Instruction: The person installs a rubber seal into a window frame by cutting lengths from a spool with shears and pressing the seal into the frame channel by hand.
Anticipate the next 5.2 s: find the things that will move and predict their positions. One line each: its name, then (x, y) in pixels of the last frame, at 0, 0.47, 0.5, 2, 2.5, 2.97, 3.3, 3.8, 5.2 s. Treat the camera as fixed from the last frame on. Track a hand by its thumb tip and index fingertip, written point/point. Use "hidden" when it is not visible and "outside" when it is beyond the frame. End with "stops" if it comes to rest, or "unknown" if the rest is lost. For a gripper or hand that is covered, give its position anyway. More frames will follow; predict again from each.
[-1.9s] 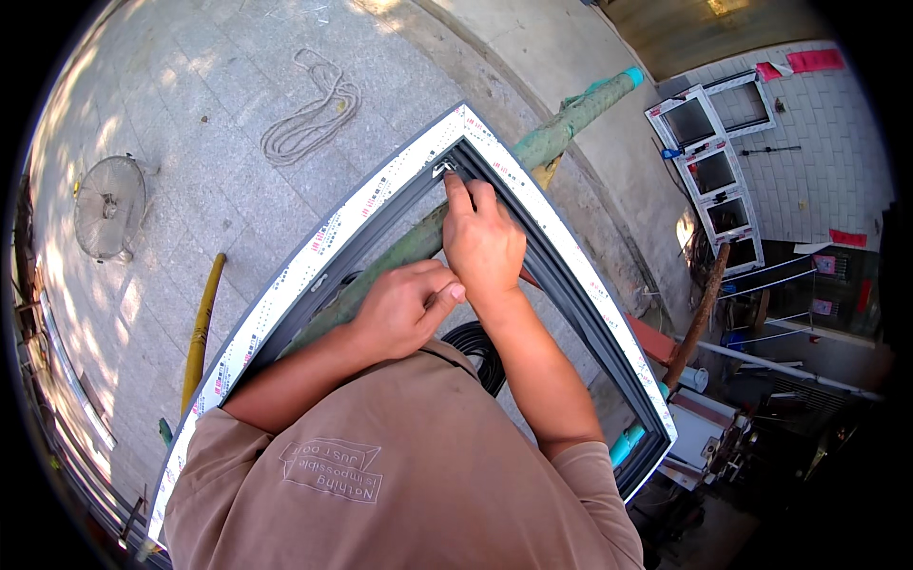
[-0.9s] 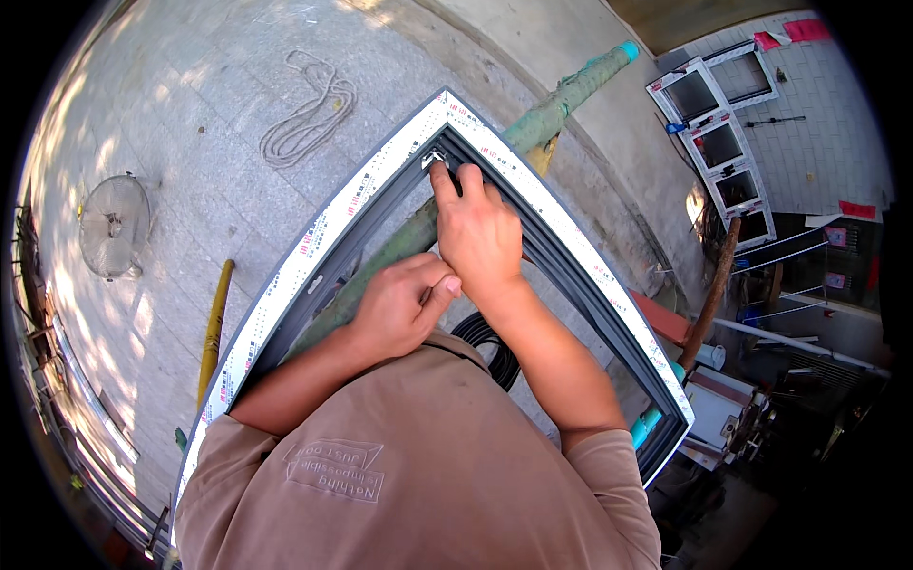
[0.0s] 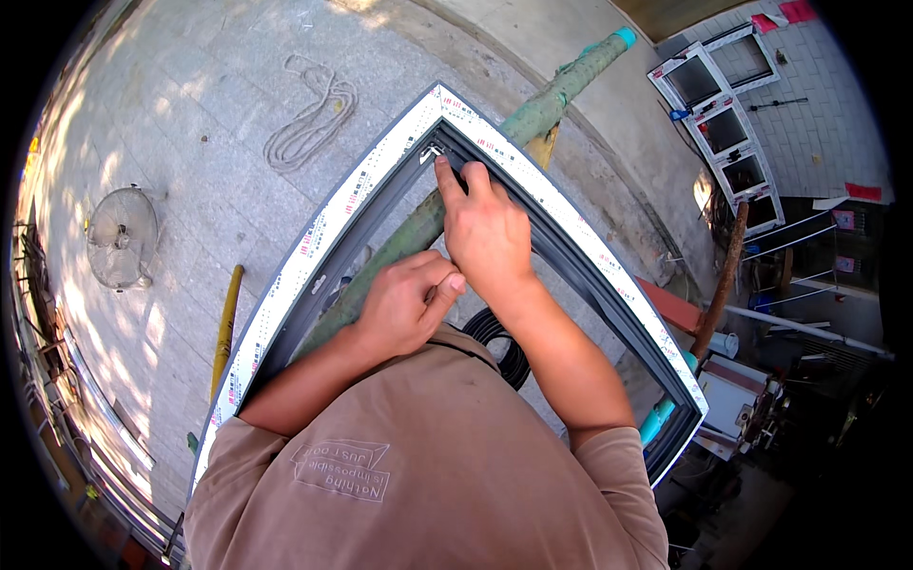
left hand: (463, 279)/(451, 289) (458, 278)/(450, 288) (457, 278)/(451, 288) (456, 278)/(451, 287) (455, 276)/(448, 287) (454, 277)/(450, 284) (454, 277)/(449, 285) (450, 274)/(445, 285) (482, 241)/(495, 214)
right hand: (458, 208)/(448, 162) (465, 203)/(457, 169) (466, 203)/(457, 171) (454, 190)/(450, 176) (462, 206)/(461, 183) (459, 213)/(462, 190) (466, 218)/(470, 194) (483, 230)/(489, 203) (503, 263)/(515, 243)

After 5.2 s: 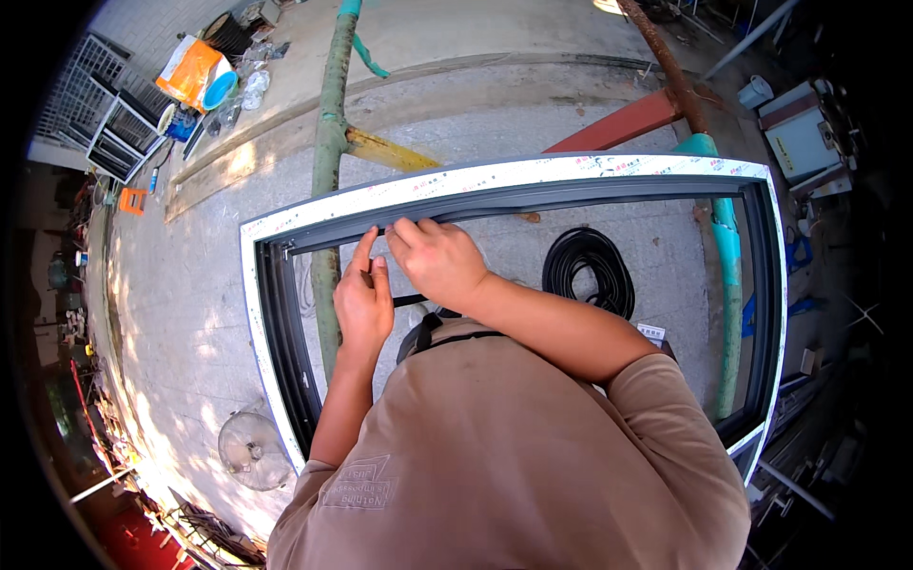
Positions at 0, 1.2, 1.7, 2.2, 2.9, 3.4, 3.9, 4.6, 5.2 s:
large black shears: (385, 296) (383, 281) (396, 279) (389, 279) (392, 276) (395, 279) hidden hidden (408, 260)
left hand: (379, 260)/(373, 233) (376, 257)/(368, 228) (398, 261)/(388, 227) (402, 260)/(394, 227) (404, 258)/(398, 227) (406, 259)/(401, 228) (410, 254)/(404, 223) (418, 255)/(412, 226) (418, 253)/(411, 225)
right hand: (405, 258)/(398, 237) (433, 257)/(427, 223) (467, 257)/(450, 215) (488, 252)/(471, 213) (512, 242)/(495, 211) (529, 243)/(515, 208) (526, 241)/(516, 208) (490, 247)/(478, 216) (466, 244)/(449, 219)

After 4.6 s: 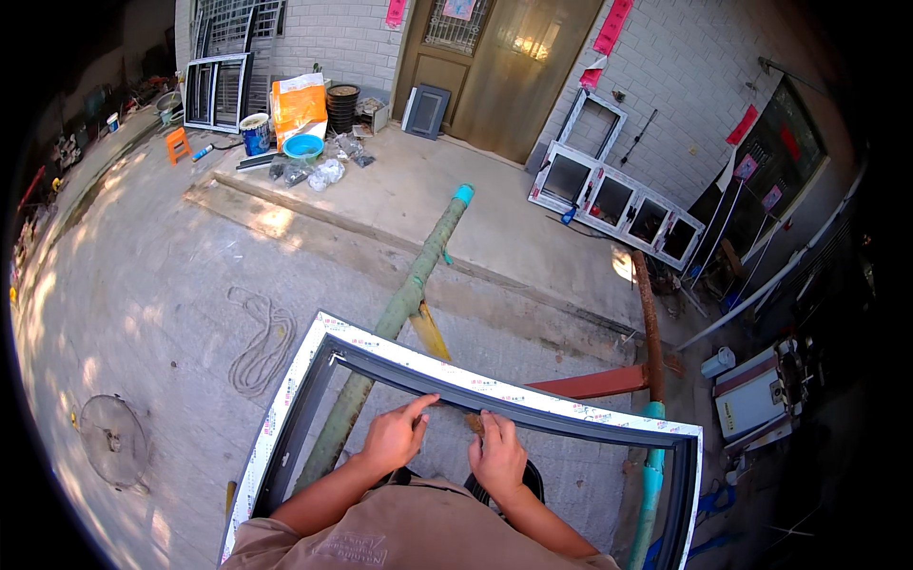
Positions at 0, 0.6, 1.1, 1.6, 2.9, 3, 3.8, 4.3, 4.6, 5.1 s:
large black shears: hidden (419, 420) (418, 417) (405, 417) (402, 417) (394, 414) (427, 417) (429, 412) stops
left hand: (427, 420)/(435, 398) (430, 419)/(438, 397) (428, 413)/(436, 390) (418, 411)/(424, 390) (420, 405)/(428, 393) (413, 403)/(419, 391) (335, 382)/(382, 364) (392, 419)/(400, 423) (388, 417)/(397, 423) (383, 421)/(390, 422)
right hand: (479, 440)/(485, 414) (464, 430)/(463, 407) (455, 422)/(452, 398) (454, 438)/(458, 402) (416, 449)/(420, 426) (409, 451)/(412, 427) (392, 445)/(401, 443) (395, 436)/(407, 439) (400, 430)/(407, 435) (402, 423)/(409, 438)

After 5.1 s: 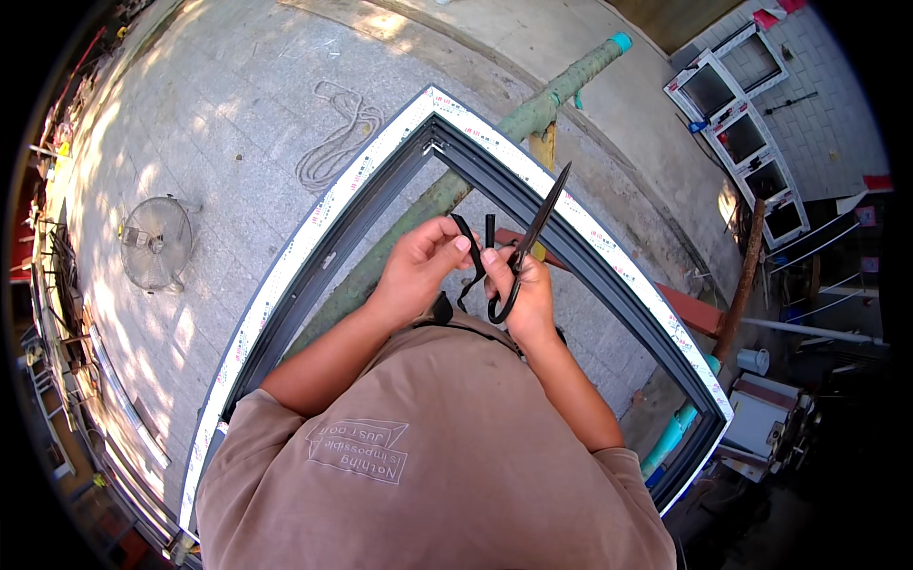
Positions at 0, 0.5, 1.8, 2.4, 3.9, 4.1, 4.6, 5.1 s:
large black shears: (525, 245) (529, 252) (711, 211) (793, 419) (553, 240) (541, 253) (496, 289) (492, 290)
black rubber seal strip: (475, 254) (474, 247) (517, 195) (469, 296) (490, 266) (474, 260) (463, 248) (462, 252)
left hand: (463, 243)/(471, 246) (467, 257)/(463, 250) (505, 154)/(517, 166) (138, 174)/(152, 164) (495, 276)/(493, 275) (482, 261)/(483, 262) (471, 244)/(473, 246) (469, 250)/(467, 253)
right hand: (484, 252)/(485, 273) (472, 263)/(484, 251) (635, 189)/(624, 179) (792, 384)/(787, 386) (498, 258)/(505, 261) (496, 273)/(506, 273) (482, 311)/(484, 317) (469, 310)/(486, 326)

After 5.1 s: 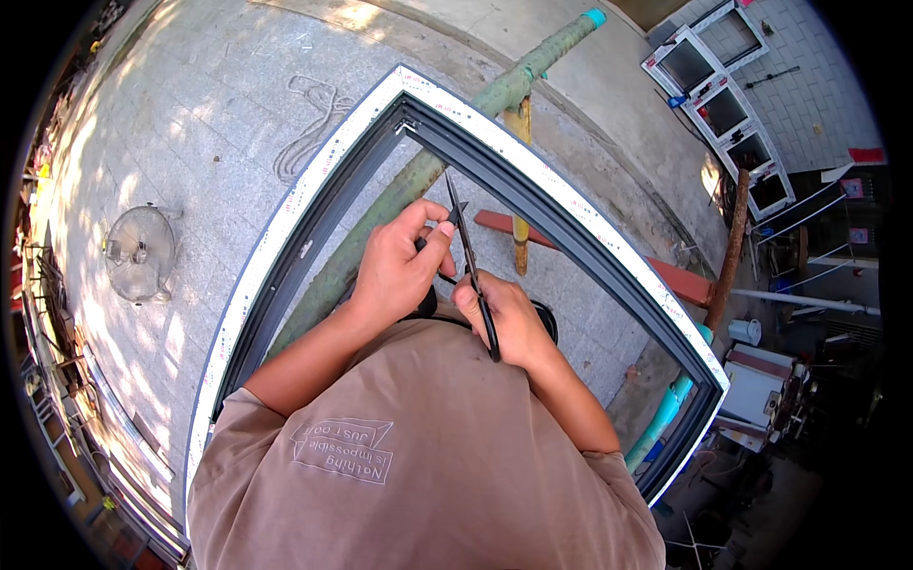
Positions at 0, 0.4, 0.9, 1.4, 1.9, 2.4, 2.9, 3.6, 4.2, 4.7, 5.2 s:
large black shears: (474, 268) (474, 269) (474, 271) (474, 271) (504, 231) (607, 155) (606, 145) (602, 142) (588, 141) stops
black rubber seal strip: (439, 231) (441, 232) (439, 232) (439, 232) (399, 231) (392, 234) (386, 242) (389, 239) (387, 240) (394, 233) (399, 232)
left hand: (447, 227)/(445, 231) (448, 225)/(447, 231) (446, 225)/(447, 233) (445, 224)/(445, 235) (394, 177)/(392, 170) (385, 167)/(378, 156) (377, 156)/(368, 155) (379, 158)/(374, 154) (375, 164)/(377, 154) (386, 155)/(383, 149) (391, 159)/(380, 158)
right hand: (451, 290)/(470, 306) (451, 292)/(469, 305) (448, 296)/(470, 305) (451, 293)/(475, 307) (476, 254)/(486, 271) (571, 168)/(572, 190) (574, 156)/(576, 171) (564, 162)/(581, 175) (549, 172)/(581, 183) (543, 177)/(579, 181) (542, 178)/(580, 183)

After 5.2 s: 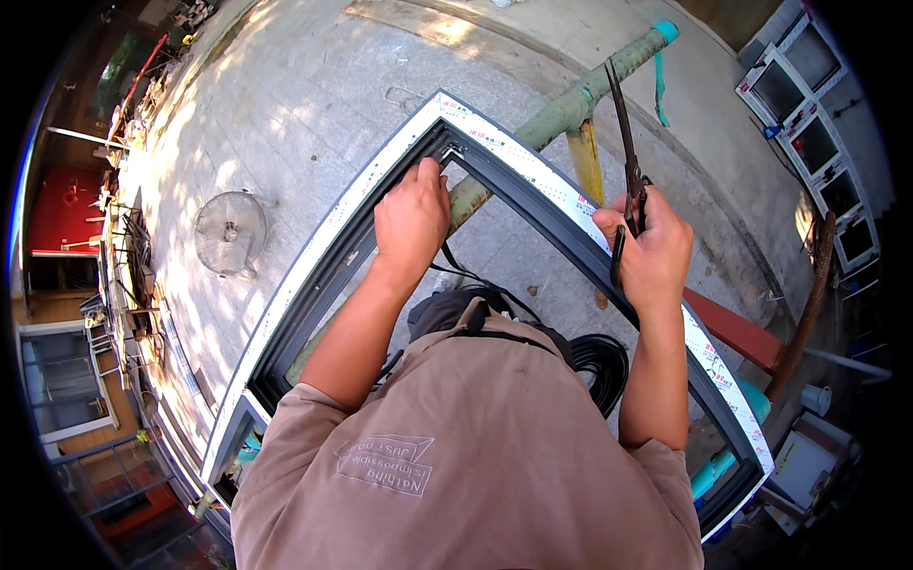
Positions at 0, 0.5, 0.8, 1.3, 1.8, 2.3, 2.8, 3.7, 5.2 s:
large black shears: (632, 174) (609, 170) (590, 161) (604, 214) (639, 193) (696, 191) (702, 183) (652, 133) (616, 133)
black rubber seal strip: (447, 252) (450, 253) (441, 248) (440, 251) (451, 256) (461, 260) (459, 260) (462, 270) (460, 262)
left hand: (444, 181)/(434, 179) (441, 172)/(429, 179) (433, 164)/(421, 165) (426, 159)/(412, 154) (431, 165)/(420, 170) (437, 164)/(428, 170) (438, 164)/(429, 171) (441, 157)/(436, 162) (446, 171)/(438, 170)
right hand: (583, 211)/(630, 218) (567, 210)/(621, 212) (552, 200)/(610, 199) (587, 182)/(618, 200) (595, 191)/(625, 199) (677, 189)/(647, 188) (683, 188)/(653, 179) (622, 125)/(617, 145) (588, 155)/(592, 168)

